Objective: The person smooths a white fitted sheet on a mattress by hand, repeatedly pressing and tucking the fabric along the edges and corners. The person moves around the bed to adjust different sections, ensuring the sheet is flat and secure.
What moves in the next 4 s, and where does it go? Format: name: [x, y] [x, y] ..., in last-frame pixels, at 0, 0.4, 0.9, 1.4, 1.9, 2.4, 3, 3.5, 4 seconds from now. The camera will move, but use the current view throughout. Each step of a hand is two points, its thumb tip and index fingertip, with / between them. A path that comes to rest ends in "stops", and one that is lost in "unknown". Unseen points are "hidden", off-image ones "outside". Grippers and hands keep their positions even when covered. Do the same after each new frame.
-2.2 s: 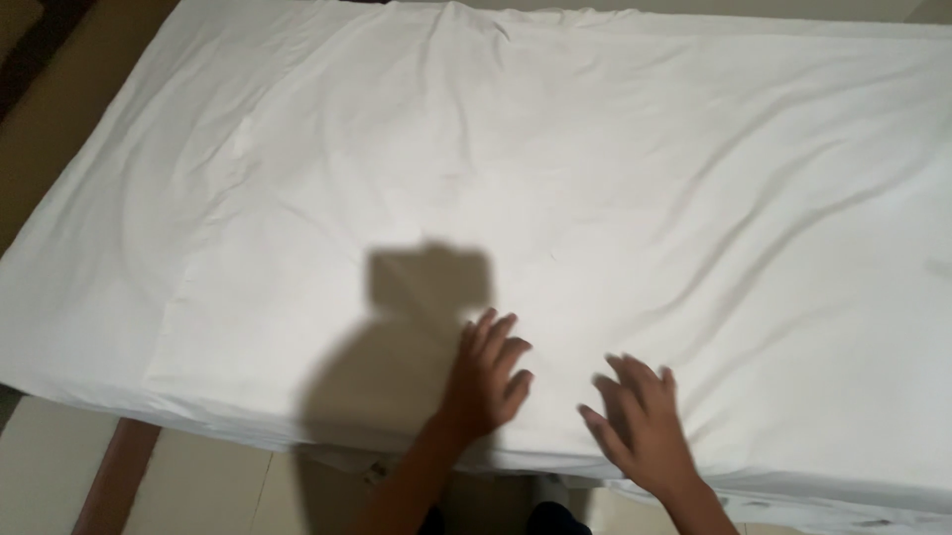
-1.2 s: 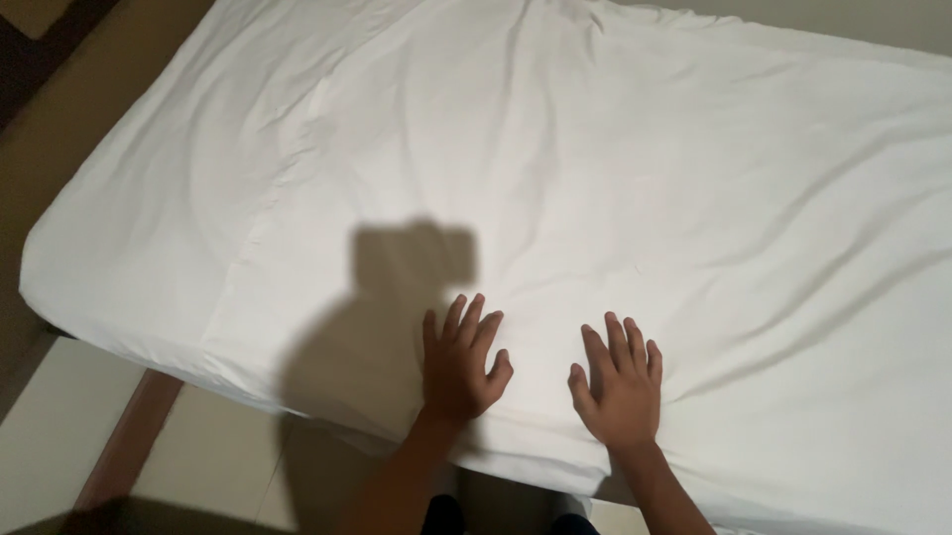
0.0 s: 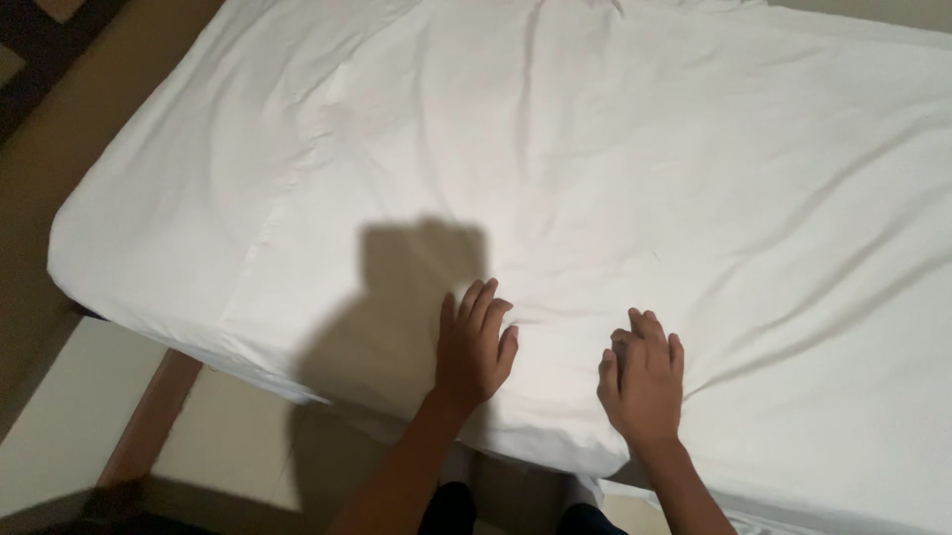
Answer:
white fitted sheet: [543, 238] [527, 223] [490, 219] [478, 215] [452, 195] [440, 177] [376, 150] [329, 124] [341, 148]
left hand: [512, 330]/[505, 308] [452, 321]/[444, 289] [419, 320]/[397, 275] [417, 320]/[398, 273] [416, 318]/[396, 271] [410, 308]/[394, 267] [295, 256]/[266, 221] [288, 254]/[257, 216] [296, 251]/[266, 219]
right hand: [610, 356]/[618, 340] [554, 350]/[565, 313] [461, 335]/[474, 294] [462, 332]/[475, 292] [468, 329]/[476, 291] [470, 322]/[481, 286] [339, 231]/[330, 181] [326, 236]/[322, 192] [343, 242]/[333, 195]

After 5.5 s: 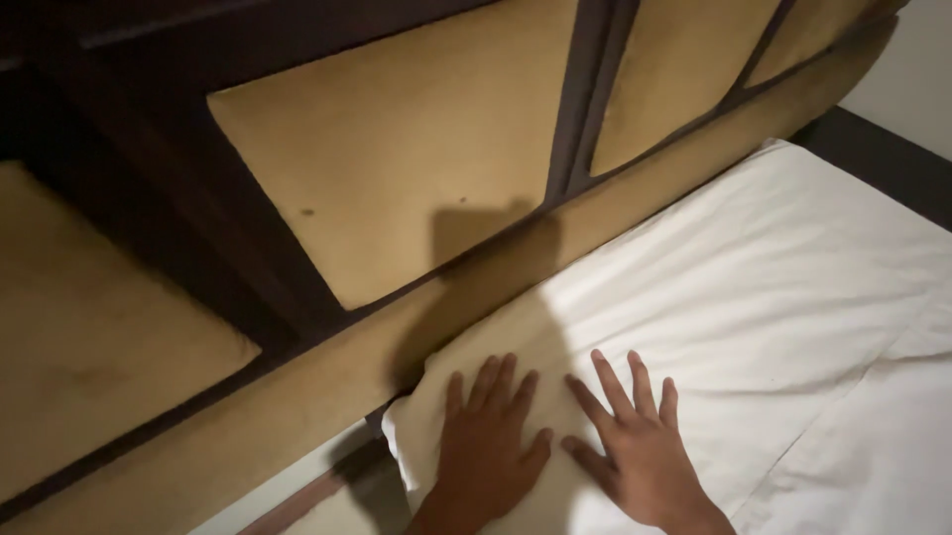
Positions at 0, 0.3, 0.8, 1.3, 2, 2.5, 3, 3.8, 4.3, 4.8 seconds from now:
white fitted sheet: [721, 372] [718, 385] [755, 456] [737, 440] [651, 380] [668, 397] [731, 443] outside outside outside
left hand: [548, 435]/[530, 373] [545, 437]/[536, 387] [564, 475]/[555, 457] [523, 428]/[519, 409] [445, 374]/[438, 380] [485, 400]/[470, 361] [603, 528]/[578, 453] outside outside outside
right hand: [569, 446]/[570, 375] [580, 436]/[577, 377] [616, 494]/[613, 457] [588, 413]/[582, 392] [535, 332]/[512, 318] [536, 368]/[516, 332] [657, 511]/[665, 435] outside outside outside

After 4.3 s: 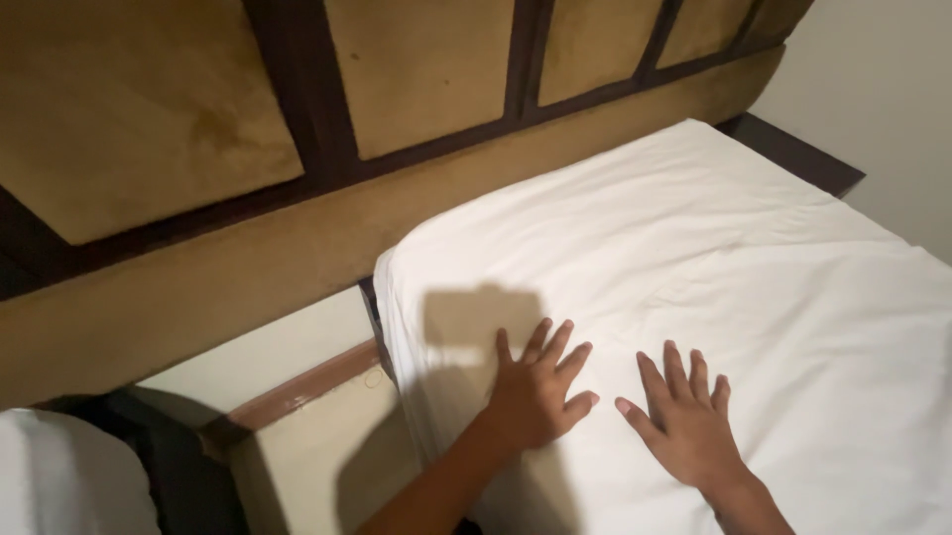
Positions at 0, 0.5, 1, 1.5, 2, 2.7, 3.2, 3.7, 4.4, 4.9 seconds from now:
white fitted sheet: [684, 342] [713, 363] [735, 368] [732, 371] [720, 366] [672, 341] [649, 317] [622, 281] [600, 273] [563, 272]
left hand: [592, 400]/[583, 346] [673, 443]/[659, 376] [711, 480]/[712, 416] [701, 478]/[698, 413] [662, 469]/[653, 405] [586, 426]/[565, 359] [583, 420]/[559, 355] [554, 339]/[528, 288] [520, 336]/[490, 279] [467, 338]/[435, 285]
right hand: [619, 405]/[643, 352] [745, 460]/[772, 407] [747, 489]/[758, 437] [745, 485]/[757, 430] [697, 489]/[713, 421] [605, 422]/[611, 358] [599, 415]/[599, 350] [580, 310]/[592, 265] [537, 321]/[543, 266] [468, 326]/[471, 268]

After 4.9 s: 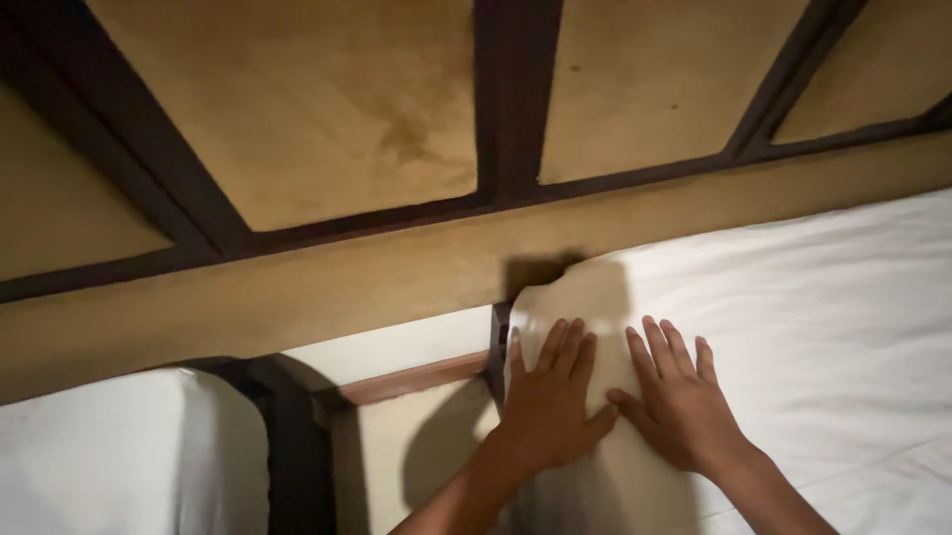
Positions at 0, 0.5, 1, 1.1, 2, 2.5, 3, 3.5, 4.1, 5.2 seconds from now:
white fitted sheet: [766, 372] [770, 366] [756, 368] [754, 364] [810, 389] [838, 422] [849, 447] [870, 489] [874, 493] [886, 508]
left hand: [612, 412]/[586, 336] [621, 369]/[592, 301] [609, 342]/[568, 280] [608, 338]/[565, 280] [711, 473]/[683, 380] outside/[714, 446] outside/[732, 468] outside outside outside
right hand: [614, 395]/[632, 326] [633, 341]/[642, 290] [595, 298]/[601, 280] [595, 296]/[602, 277] [758, 454]/[786, 386] outside/[828, 493] outside outside outside outside

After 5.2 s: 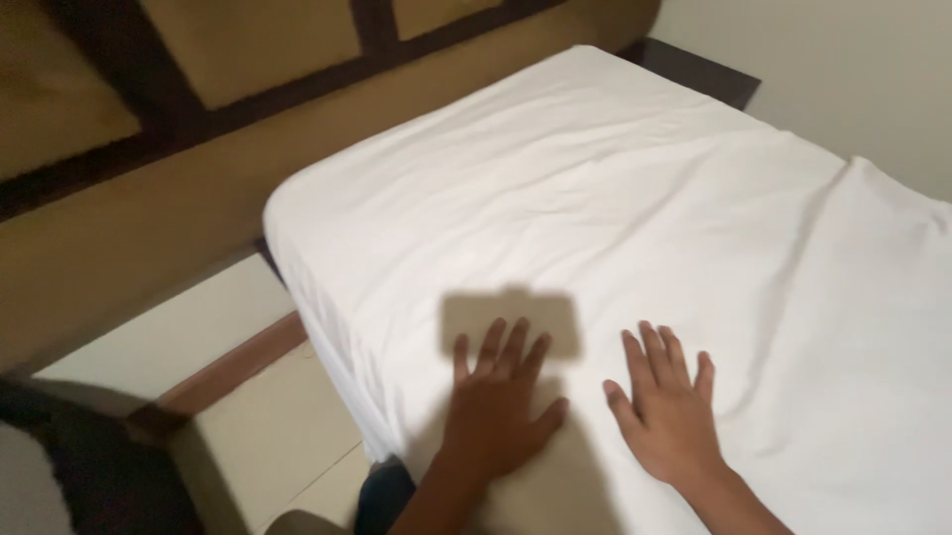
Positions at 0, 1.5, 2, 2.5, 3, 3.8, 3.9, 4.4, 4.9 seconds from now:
white fitted sheet: [632, 290] [763, 452] stops
left hand: [561, 407]/[542, 337] [543, 343]/[491, 242] unknown
right hand: [611, 386]/[631, 336] [694, 344]/[719, 261] outside unknown

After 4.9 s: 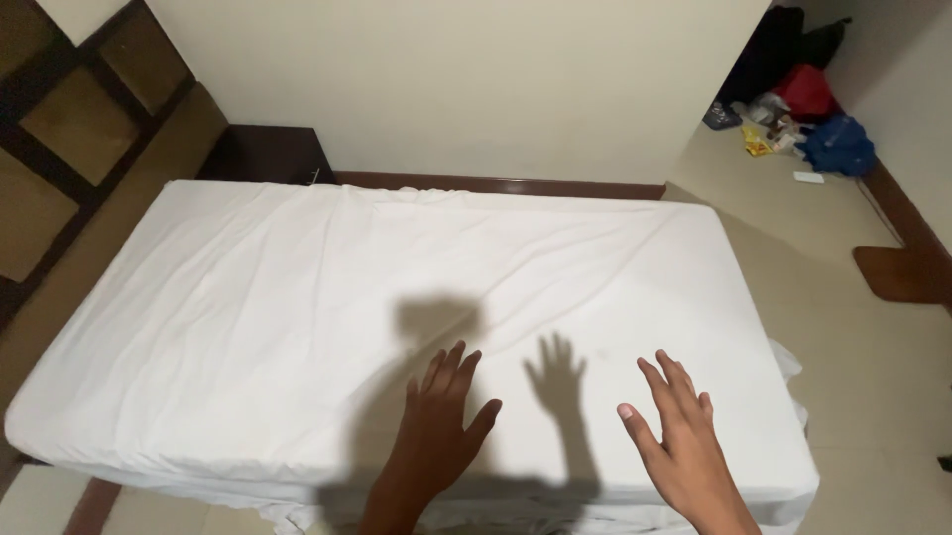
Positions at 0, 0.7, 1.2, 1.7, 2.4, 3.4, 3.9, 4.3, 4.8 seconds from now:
left hand: [496, 404]/[472, 356] [576, 411]/[547, 358] [564, 412]/[536, 362] [585, 415]/[558, 362] [692, 417]/[637, 378] [706, 469]/[646, 421] [766, 454]/[697, 421] [829, 485]/[757, 464] outside
right hand: [624, 407]/[644, 366] [698, 398]/[709, 355] [688, 408]/[700, 363] [708, 409]/[721, 366] [789, 378]/[780, 330] [789, 409]/[780, 355] [813, 375]/[783, 325] [840, 389]/[799, 344] [896, 456]/[831, 406]

